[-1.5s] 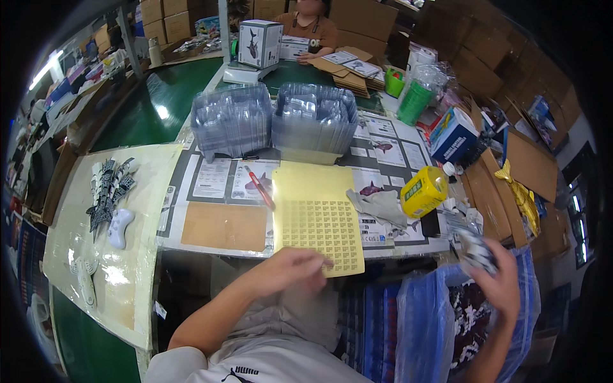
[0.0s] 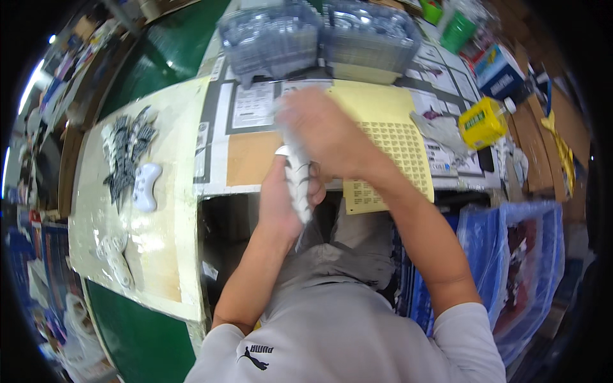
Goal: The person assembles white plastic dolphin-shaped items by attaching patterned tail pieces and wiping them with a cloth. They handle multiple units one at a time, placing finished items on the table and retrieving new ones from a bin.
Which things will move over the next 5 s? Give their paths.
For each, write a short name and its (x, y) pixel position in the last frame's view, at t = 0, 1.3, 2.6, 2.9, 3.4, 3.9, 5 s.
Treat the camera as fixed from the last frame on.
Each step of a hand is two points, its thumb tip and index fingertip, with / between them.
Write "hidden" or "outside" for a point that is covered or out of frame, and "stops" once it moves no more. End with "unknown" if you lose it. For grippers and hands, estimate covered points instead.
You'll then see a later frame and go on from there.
white segmented toy tail with patterned fin: (298, 177) (251, 151) (312, 153) (327, 143) (180, 127) (163, 117) hidden
light grey wiping cloth: (289, 129) (313, 205) (332, 173) (357, 156) (349, 109) (519, 208) (539, 280)
left hand: (280, 149)/(306, 152) (226, 129)/(260, 127) (310, 165)/(299, 144) (306, 189)/(298, 165) (168, 139)/(177, 132) (166, 130)/(166, 128) (320, 153)/(321, 131)
right hand: (280, 131)/(282, 113) (309, 182)/(311, 188) (310, 142)/(299, 129) (348, 127)/(322, 105) (335, 87)/(322, 75) (521, 191)/(518, 180) (544, 257)/(537, 258)

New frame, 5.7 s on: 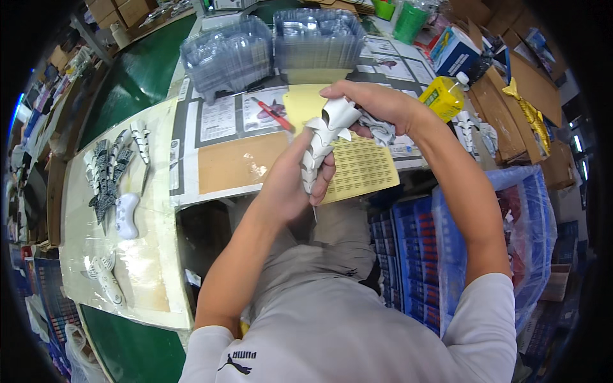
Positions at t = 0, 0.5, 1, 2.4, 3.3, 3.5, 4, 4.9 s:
white segmented toy tail with patterned fin: (323, 139) (290, 144) (281, 175) (187, 148) (183, 160) (184, 161) (196, 165) (217, 175)
light grey wiping cloth: (379, 129) (339, 107) (278, 136) (287, 216) (198, 146) (196, 166) (318, 135) hidden
red utility knife: (275, 115) (275, 115) (275, 115) (275, 115) (275, 115) (275, 115) (275, 115) (232, 159)
left hand: (302, 127)/(331, 159) (272, 138)/(306, 150) (267, 159)/(297, 167) (177, 159)/(203, 149) (170, 166)/(196, 155) (173, 170)/(197, 157) (186, 172)/(205, 157) (204, 176)/(225, 170)
right hand: (324, 95)/(329, 122) (318, 64)/(312, 82) (275, 135)/(283, 128) (294, 219)/(305, 228) (199, 145)/(211, 140) (201, 175)/(217, 170) (299, 119)/(303, 116) (237, 166)/(234, 159)

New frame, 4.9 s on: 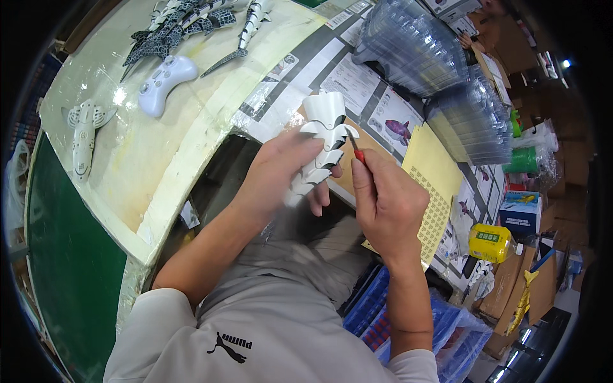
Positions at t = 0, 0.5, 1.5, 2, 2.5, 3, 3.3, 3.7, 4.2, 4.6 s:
white segmented toy tail with patterned fin: (321, 146) (327, 151) (325, 156) (319, 136) (330, 145) (329, 148) (328, 149) (327, 148) (309, 132) (226, 50)
light grey wiping cloth: hidden hidden hidden hidden hidden hidden hidden hidden (402, 164) (395, 130)
red utility knife: (358, 153) (348, 172) (344, 172) (324, 201) (317, 199) (317, 197) (318, 196) (314, 200) (391, 149) (380, 153)
left hand: (312, 135)/(330, 146) (316, 151)/(333, 142) (311, 152)/(328, 142) (298, 131)/(320, 132) (309, 136)/(328, 148) (316, 137)/(334, 131) (317, 145)/(341, 136) (316, 145)/(337, 133) (288, 130)/(314, 139) (223, 52)/(224, 81)
right hand: (356, 164)/(360, 155) (355, 181)/(356, 166) (350, 182)/(350, 171) (325, 208)/(328, 190) (320, 208)/(319, 193) (323, 209)/(319, 197) (324, 206)/(320, 192) (324, 205)/(320, 193) (388, 155)/(391, 146) (389, 124)/(396, 118)

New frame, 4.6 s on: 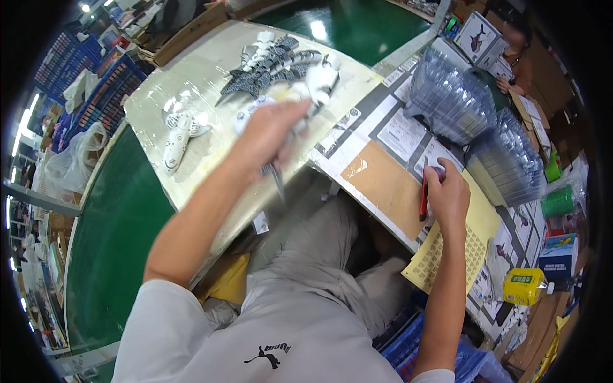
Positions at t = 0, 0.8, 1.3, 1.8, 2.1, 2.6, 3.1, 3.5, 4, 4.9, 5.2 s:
white segmented toy tail with patterned fin: (308, 101) (326, 81) stops
white segmented toy tail with patterned fin: hidden hidden hidden hidden hidden outside (469, 309) (357, 164) (390, 186) (373, 242) (359, 231)
white segmented toy tail with patterned fin: hidden hidden hidden hidden hidden outside (506, 269) (432, 174) stops
light grey wiping cloth: (437, 174) (441, 273) (499, 371) hidden hidden hidden (483, 325) (430, 228) (413, 212) (375, 179) (358, 206)
red utility knife: (424, 195) (451, 181) stops
white toy dolphin head section: (179, 136) (178, 137) hidden hidden hidden hidden (196, 147) stops
white remote controller: (249, 115) (249, 115) (272, 104) hidden hidden hidden (242, 154) stops
left hand: (306, 102)/(305, 123) (180, 129)/(168, 119) (250, 117)/(253, 94) (290, 139)/(269, 104) (365, 196)/(353, 157) (399, 231)/(400, 213) (466, 320)/(481, 279) (336, 160)/(371, 171) (337, 146)/(379, 165) (375, 197)/(385, 221) (358, 180)/(376, 197)
right hand: (431, 169)/(438, 165) (462, 254)/(449, 246) (511, 366)/(518, 357) outside (430, 379)/outside outside (478, 312)/(498, 288) (435, 189)/(436, 184) (394, 217)/(399, 209) (393, 167)/(395, 176) (392, 196)/(394, 182)

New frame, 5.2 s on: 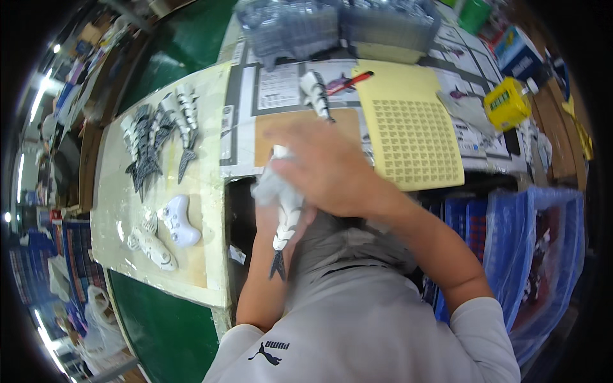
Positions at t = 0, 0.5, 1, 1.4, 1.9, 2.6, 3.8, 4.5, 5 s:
white segmented toy tail with patterned fin: (288, 203) (288, 178) (267, 142) (258, 160) (242, 171) (143, 129) (154, 122) stops
white segmented toy tail with patterned fin: (316, 94) (316, 94) (316, 94) (316, 94) (316, 94) (316, 94) (339, 136) (320, 181) (290, 183)
light grey wiping cloth: (271, 184) (309, 131) (293, 188) (283, 203) (325, 216) (348, 236) (353, 91) (309, 138) (311, 108)
left hand: (266, 160)/(293, 158) (250, 138)/(286, 131) (236, 130)/(280, 128) (223, 137)/(254, 136) (208, 143)/(241, 142) (127, 105)/(140, 113) (316, 145)/(289, 114) (288, 154)/(299, 135) (264, 156)/(296, 153)
right hand: (286, 151)/(287, 136) (293, 133)/(301, 120) (299, 173)/(303, 152) (284, 206)/(296, 187) (311, 209)/(335, 210) (347, 223)/(351, 232) (340, 89)/(328, 96) (310, 131)/(299, 121) (308, 99)/(308, 98)

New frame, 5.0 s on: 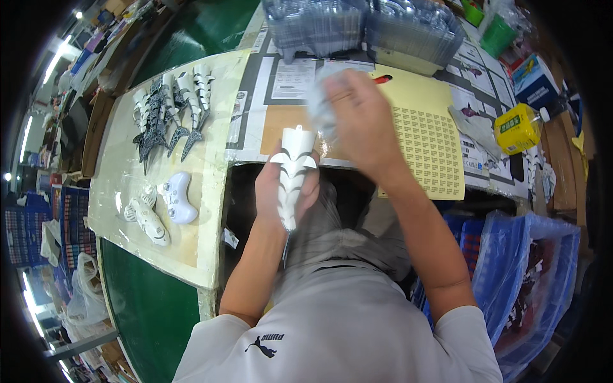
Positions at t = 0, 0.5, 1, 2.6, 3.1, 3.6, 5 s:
white segmented toy tail with patterned fin: (293, 174) (278, 134) (277, 138) hidden hidden hidden (139, 96)
light grey wiping cloth: (324, 103) (292, 149) (301, 114) hidden hidden hidden (343, 116)
left hand: (271, 145)/(303, 145) (253, 118)/(264, 104) (253, 118)/(274, 102) (153, 79)/(144, 76) unknown
right hand: (322, 95)/(322, 94) (288, 168)/(296, 171) (299, 134)/(298, 116) (563, 227)/(558, 228) (475, 323)/(481, 322) (483, 328)/(490, 326) (344, 102)/(349, 89)

